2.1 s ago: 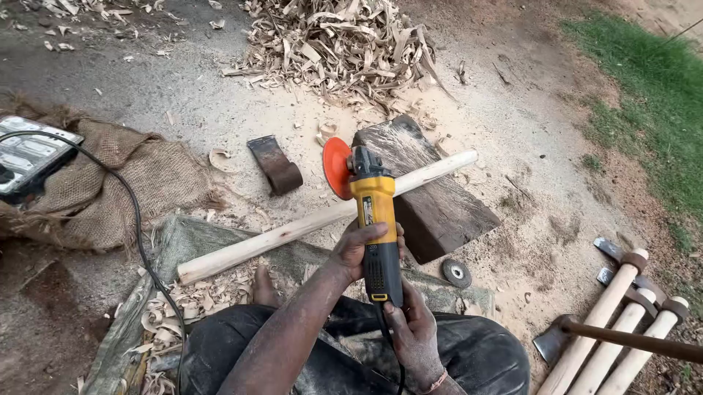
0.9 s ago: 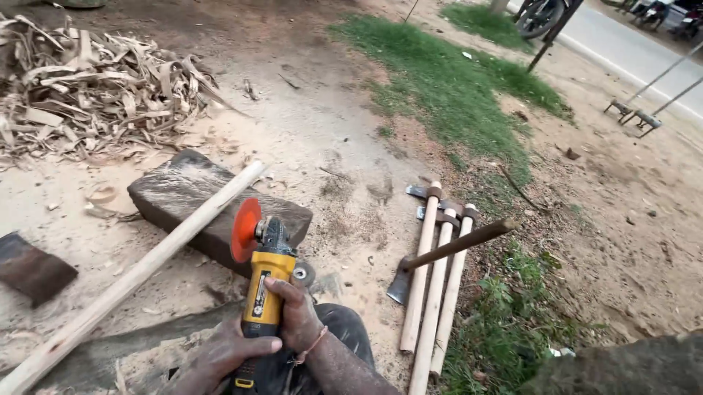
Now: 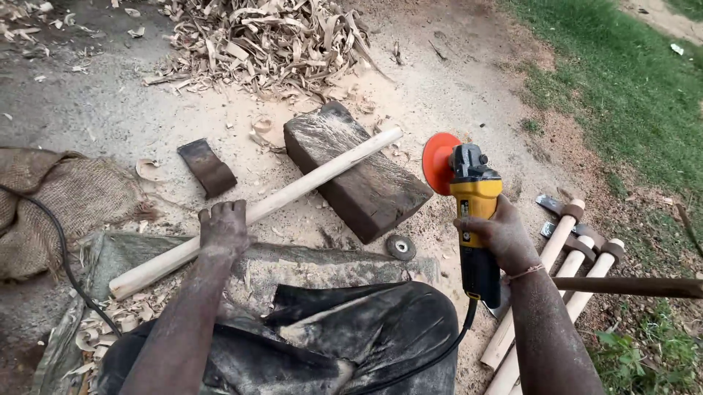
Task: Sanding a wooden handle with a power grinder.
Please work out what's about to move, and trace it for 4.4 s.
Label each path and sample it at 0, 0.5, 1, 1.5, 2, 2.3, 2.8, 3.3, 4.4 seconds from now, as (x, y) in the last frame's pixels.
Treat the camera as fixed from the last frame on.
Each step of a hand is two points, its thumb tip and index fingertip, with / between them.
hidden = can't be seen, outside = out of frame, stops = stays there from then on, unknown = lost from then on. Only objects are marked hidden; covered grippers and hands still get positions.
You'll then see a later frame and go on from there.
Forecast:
yellow angle grinder with orange disc: (475, 208) (418, 194) (409, 189) (378, 203) (356, 209) (398, 189) (406, 188) (402, 190) (398, 189)
long pale wooden handle: (264, 207) (227, 243) (225, 249) (224, 248) (219, 247) (222, 245) (225, 250) (225, 253) (218, 254)
left hand: (255, 237)/(240, 205) (231, 268)/(241, 235) (238, 278)/(242, 242) (229, 277)/(240, 240) (238, 276)/(241, 243) (245, 268)/(245, 243) (245, 279)/(247, 239) (244, 280)/(240, 256) (248, 281)/(242, 255)
right hand: (458, 221)/(469, 198) (411, 214)/(421, 191) (400, 213)/(410, 186) (374, 230)/(377, 193) (361, 237)/(361, 193) (391, 212)/(401, 185) (399, 209)/(409, 186) (395, 215)/(404, 186) (392, 213)/(399, 184)

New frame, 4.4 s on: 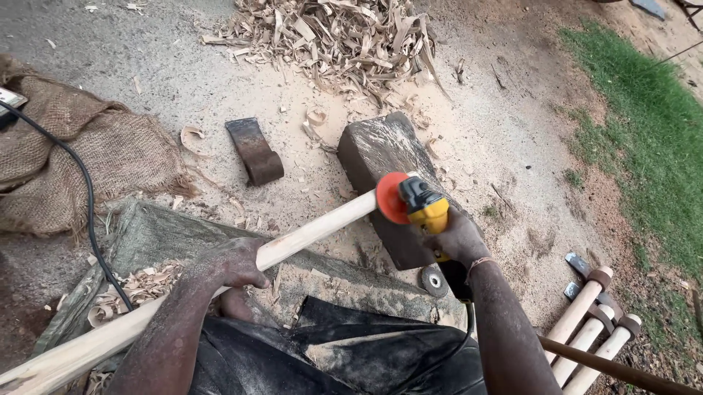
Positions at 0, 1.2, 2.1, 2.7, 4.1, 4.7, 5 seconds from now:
yellow angle grinder with orange disc: (432, 219) (427, 218) (367, 242) (370, 238) (424, 214) (421, 214) (386, 230)
left hand: (265, 289)/(259, 258) (263, 289)/(262, 254) (261, 288)/(254, 257) (261, 286)/(258, 251) (267, 292)/(260, 250) (265, 285)/(252, 262) (246, 275)/(244, 260)
right hand: (423, 244)/(432, 214) (421, 241)/(431, 215) (373, 270)/(370, 238) (374, 266)/(377, 234) (413, 236)/(426, 209) (414, 238)/(424, 211) (389, 261)/(393, 219)

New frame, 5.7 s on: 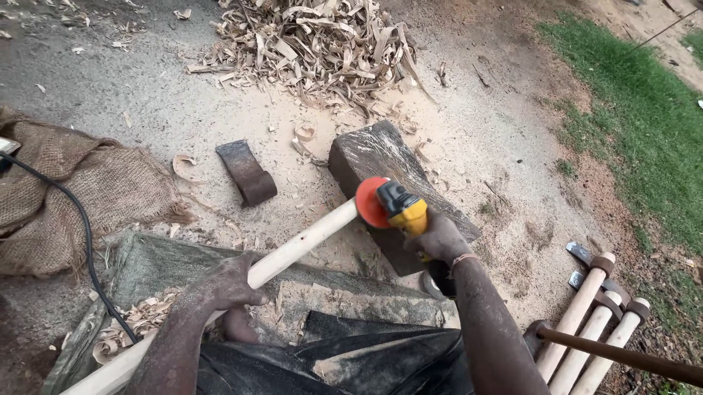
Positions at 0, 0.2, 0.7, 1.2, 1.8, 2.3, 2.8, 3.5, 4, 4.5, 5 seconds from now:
yellow angle grinder with orange disc: (411, 221) (401, 223) (415, 220) (420, 220) (428, 217) (416, 222) (393, 231) (415, 217) (402, 223) (379, 234) (370, 237)
long pale wooden handle: (244, 281) (246, 276) (248, 279) (251, 277) (258, 277) (246, 277) stops
left hand: (267, 305)/(262, 261) (269, 292)/(259, 260) (274, 306)/(262, 257) (272, 295)/(264, 263) (258, 281)/(259, 267) (269, 296)/(265, 259) (272, 298)/(264, 266) (272, 298)/(264, 270) (273, 300)/(263, 270) (272, 293)/(258, 263) (274, 290)/(255, 259)
right hand: (407, 249)/(416, 218) (398, 254)/(404, 221) (410, 247)/(419, 215) (411, 244)/(422, 213) (426, 240)/(433, 217) (411, 247)/(417, 218) (393, 261)/(395, 225) (408, 244)/(415, 214) (398, 252)/(404, 212) (382, 264)/(383, 226) (376, 265)/(375, 229)

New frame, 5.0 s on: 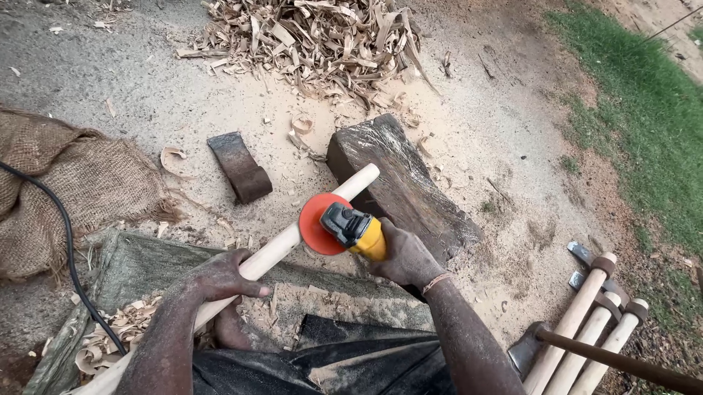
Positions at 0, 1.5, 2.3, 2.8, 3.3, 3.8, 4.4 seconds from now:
yellow angle grinder with orange disc: (369, 240) (472, 259) (469, 263) (476, 264) (474, 272) (471, 270) (467, 275)
long pale wooden handle: (237, 279) (48, 307) (93, 261) (137, 246) (124, 249) (128, 277) (102, 295)
rusty iron axe head: (239, 168) (239, 168) (245, 161) (244, 164) (247, 168) (245, 178) (227, 195)
left hand: (269, 292)/(250, 259) (67, 323)/(59, 292) (173, 242)/(160, 220) (200, 236)/(197, 212) (179, 230)/(183, 216) (184, 247)/(185, 232) (156, 272)/(147, 249)
right hand: (374, 269)/(374, 231) (467, 266)/(456, 244) (464, 268)/(456, 246) (471, 273)/(463, 246) (470, 277)/(463, 256) (468, 276)/(459, 255) (463, 278)/(452, 253)

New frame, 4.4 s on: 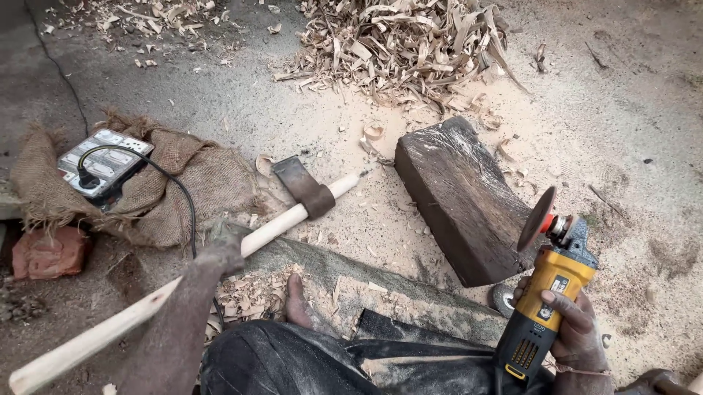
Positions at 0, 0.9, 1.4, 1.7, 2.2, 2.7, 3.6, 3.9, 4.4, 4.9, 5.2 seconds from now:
yellow angle grinder with orange disc: (552, 289) (548, 273) (553, 282) (563, 288) (568, 294) (566, 297) (587, 298) (629, 310) (626, 303) (563, 273) (524, 269)
long pale wooden handle: (214, 263) (159, 309) (187, 274) (202, 204) (293, 181) (311, 204) (267, 202) (309, 221) (370, 242) stops
rusty iron axe head: (304, 188) (280, 202) (299, 176) (311, 115) (427, 137) (429, 143) (446, 143) stops
left hand: (252, 250)/(247, 232) (199, 293)/(199, 280) (235, 263)/(221, 245) (242, 199)/(223, 187) (332, 167)/(332, 157) (339, 192)/(340, 188) (273, 210)/(282, 201) (339, 225)/(343, 220) (357, 253)/(363, 242) (355, 259)/(362, 246) (359, 259)/(367, 242)
right hand: (545, 291)/(536, 263) (542, 278)/(536, 255) (547, 285)/(539, 259) (558, 287)/(551, 266) (563, 294)/(556, 273) (562, 298)/(552, 279) (578, 299)/(574, 279) (601, 315)/(615, 287) (592, 319)/(631, 288) (547, 300)/(579, 270) (518, 301)/(542, 265)

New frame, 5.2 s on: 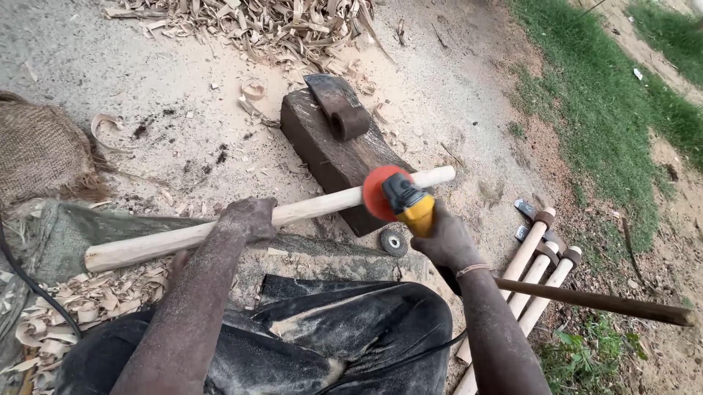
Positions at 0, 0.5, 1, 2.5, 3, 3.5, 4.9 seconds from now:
yellow angle grinder with orange disc: (417, 216) (474, 218) (405, 222) (400, 226) (431, 223) (441, 214) (377, 229)
long pale wooden handle: (272, 217) (269, 218) (261, 238) (245, 246) (244, 249) (247, 246) (236, 249)
left hand: (266, 235)/(271, 216) (270, 236)/(267, 214) (271, 242)/(265, 227) (255, 260)/(259, 240) (265, 270)/(257, 244) (263, 264)/(254, 245) (245, 276)/(245, 244)
right hand: (416, 242)/(430, 210) (458, 237)/(477, 215) (400, 250)/(408, 211) (397, 256)/(405, 222) (420, 246)/(434, 220) (428, 236)/(443, 212) (383, 260)/(385, 224)

